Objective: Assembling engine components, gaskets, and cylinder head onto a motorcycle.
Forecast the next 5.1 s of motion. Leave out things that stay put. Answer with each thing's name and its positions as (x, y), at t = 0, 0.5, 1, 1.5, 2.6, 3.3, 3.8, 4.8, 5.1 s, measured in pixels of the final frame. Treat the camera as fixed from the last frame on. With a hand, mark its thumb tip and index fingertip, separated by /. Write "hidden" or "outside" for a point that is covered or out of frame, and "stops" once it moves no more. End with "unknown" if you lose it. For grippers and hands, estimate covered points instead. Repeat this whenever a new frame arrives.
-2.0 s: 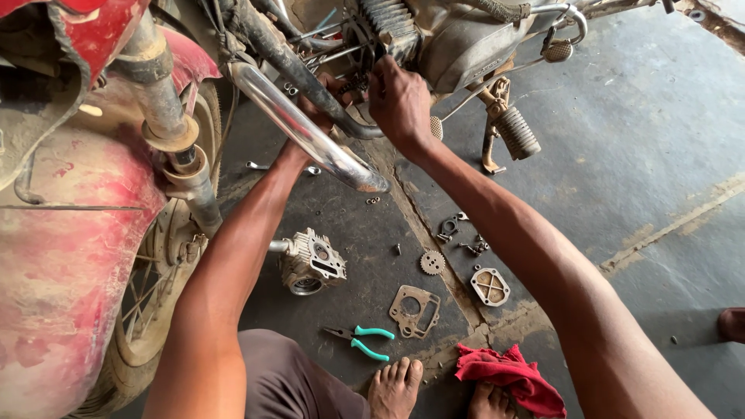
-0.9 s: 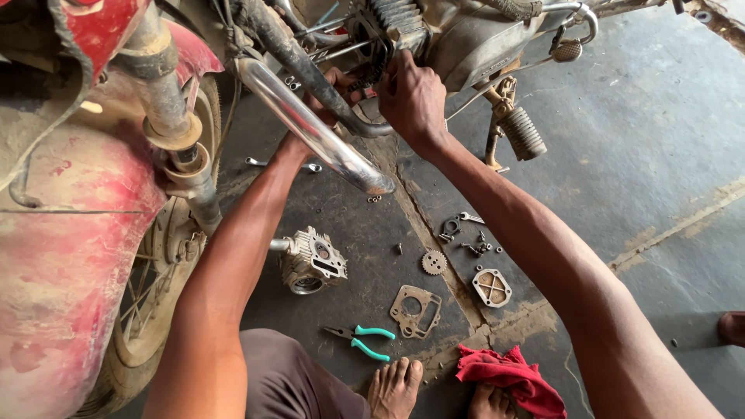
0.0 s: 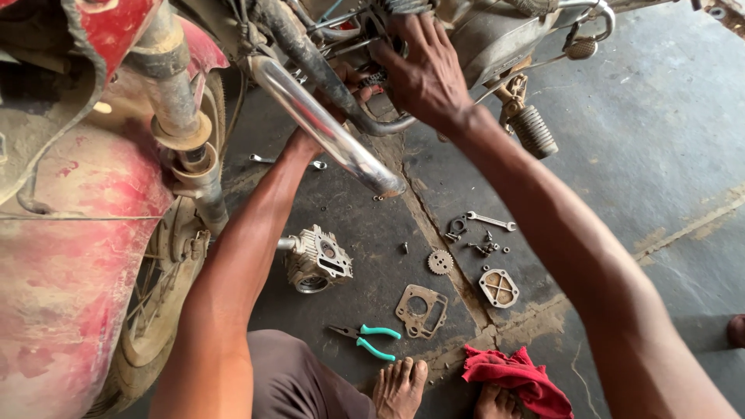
wide metal head gasket: (421, 311) (421, 311) (421, 311) (421, 311) (421, 311) (421, 311) (421, 311) (414, 273) (420, 273)
dark timing chain: (374, 79) (377, 79) (381, 75) (383, 74) (382, 66) (365, 66) hidden hidden hidden
left hand: (343, 92)/(354, 75) (333, 91)/(353, 69) (342, 93)/(355, 65) (353, 96)/(360, 72) (359, 77)/(354, 66) (329, 81)/(332, 78) (331, 74)/(329, 70) (335, 84)/(307, 69) (342, 142)/(313, 126)
right hand: (393, 52)/(386, 40) (391, 82)/(385, 62) (389, 71)/(389, 50) (397, 53)/(392, 51) (410, 63)/(392, 40) (506, 137)/(501, 118) (458, 219)/(449, 204) (424, 276)/(425, 254) (426, 261)/(421, 260)

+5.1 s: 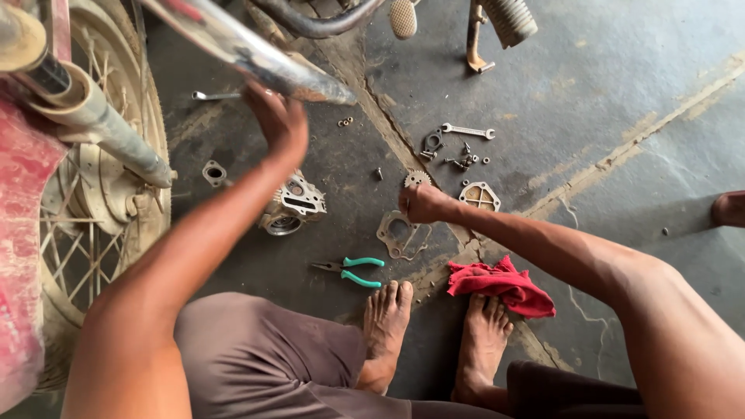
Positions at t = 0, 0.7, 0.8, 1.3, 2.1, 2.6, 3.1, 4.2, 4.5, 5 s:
red cloth: (501, 285) (501, 285) (510, 287) (451, 143) (512, 131) (469, 149) (472, 164) (470, 107) (484, 80) (453, 104)
wide metal head gasket: (402, 230) (421, 194) (422, 196) (455, 197) (454, 177) (466, 183) (482, 187) (478, 158) (497, 140) (490, 157)
left hand: (294, 90)/(256, 74) (401, 190)/(407, 182) (404, 188)/(412, 178) (418, 182)/(428, 179) (417, 154)/(420, 158) (431, 143)/(430, 153) (436, 146)/(433, 152) (421, 121)/(428, 119) (420, 104)/(423, 115) (413, 105)/(412, 111)
right hand: (410, 208)/(405, 209) (503, 275)/(480, 240) (508, 294)/(476, 261) (441, 170)/(436, 149) (501, 126)/(492, 132) (451, 157)/(444, 148) (449, 162)/(444, 152) (466, 119)/(456, 113) (476, 92)/(471, 83) (442, 116)/(437, 108)

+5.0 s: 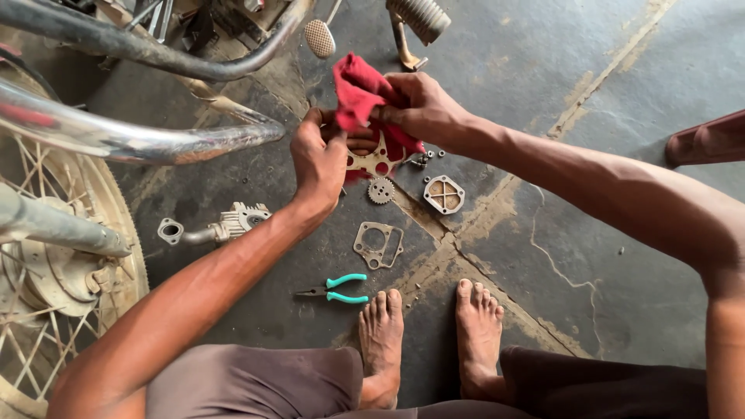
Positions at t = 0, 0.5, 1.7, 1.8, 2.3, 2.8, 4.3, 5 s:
red cloth: (367, 102) (405, 106) (421, 136) (438, 132) (414, 104) (373, 121) (379, 115) (387, 113)
wide metal head gasket: (375, 151) (366, 129) (366, 124) (369, 124) (376, 123) (365, 111) (386, 88) (386, 107)
left hand: (346, 111)/(348, 117) (337, 106)/(342, 115) (337, 89)/(335, 101) (340, 89)/(337, 101) (352, 91)/(344, 100) (340, 88)/(340, 95) (361, 130)/(362, 101) (357, 131)/(359, 103)
right hand: (379, 114)/(373, 108) (406, 95)/(393, 93) (416, 132)/(415, 137) (427, 112)/(419, 120) (403, 72)/(394, 72) (380, 124)/(375, 114) (397, 118)/(392, 96) (401, 95)/(397, 83)

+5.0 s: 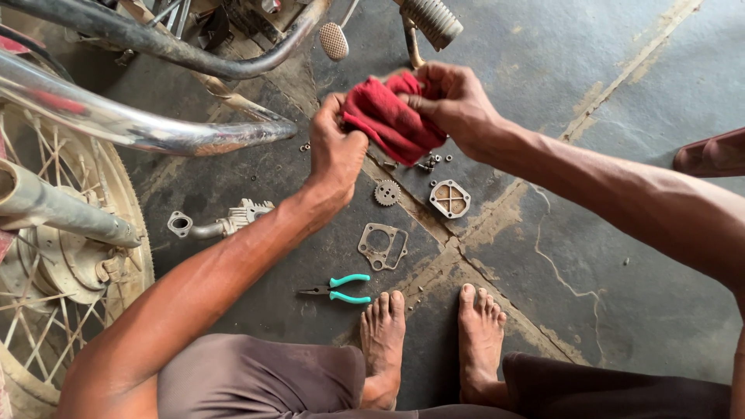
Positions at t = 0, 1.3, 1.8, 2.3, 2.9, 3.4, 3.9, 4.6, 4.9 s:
red cloth: (391, 116) (453, 71) (406, 128) (447, 140) (403, 127) (406, 136) (408, 113) (393, 125) (411, 102)
wide metal head gasket: (390, 111) (377, 130) (378, 143) (368, 116) (361, 111) (363, 115) (362, 103) (354, 84) (368, 95)
left hand: (362, 135)/(364, 107) (371, 122)/(366, 108) (374, 113)/(376, 110) (340, 83)/(343, 91) (357, 102)/(353, 103) (361, 105)/(358, 109) (360, 97)/(357, 102) (344, 81)/(342, 86) (355, 87)/(358, 96)
right hand: (405, 98)/(401, 87) (468, 8)/(465, 25) (385, 123)/(383, 100) (439, 127)/(426, 120) (377, 106)/(378, 102) (390, 127)/(389, 114) (388, 69)/(389, 83) (394, 71)/(379, 75) (387, 69)/(383, 64)

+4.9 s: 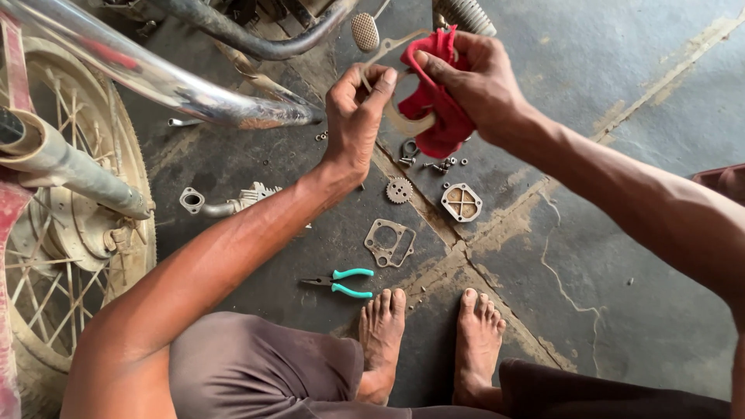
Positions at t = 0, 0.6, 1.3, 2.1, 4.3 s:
red cloth: (440, 95) (433, 112) (444, 110) (479, 138) (449, 258)
wide metal head gasket: (399, 84) (403, 82) (408, 88) (394, 92) (394, 160)
left hand: (388, 75)/(389, 84) (383, 60)/(401, 66) (388, 74)/(397, 74) (359, 68)/(377, 83) (379, 181)/(377, 160)
right hand: (422, 61)/(417, 56) (412, 94)/(419, 53) (427, 65)/(430, 58) (457, 102)/(458, 97) (430, 120)/(414, 128)

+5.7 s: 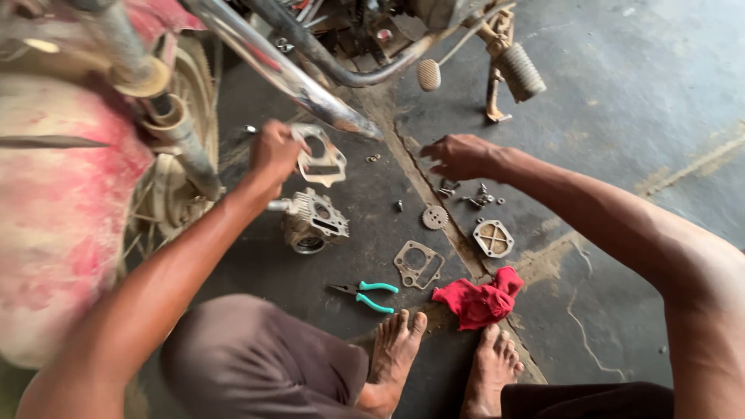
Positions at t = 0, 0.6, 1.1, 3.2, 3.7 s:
left hand: (309, 144)/(310, 144) (265, 10)/(264, 2) (269, 16)/(261, 7) unknown
right hand: (430, 172)/(419, 155) (441, 184)/(438, 173) (466, 187)/(452, 172) (458, 198)/(446, 184) (458, 200)/(446, 188)

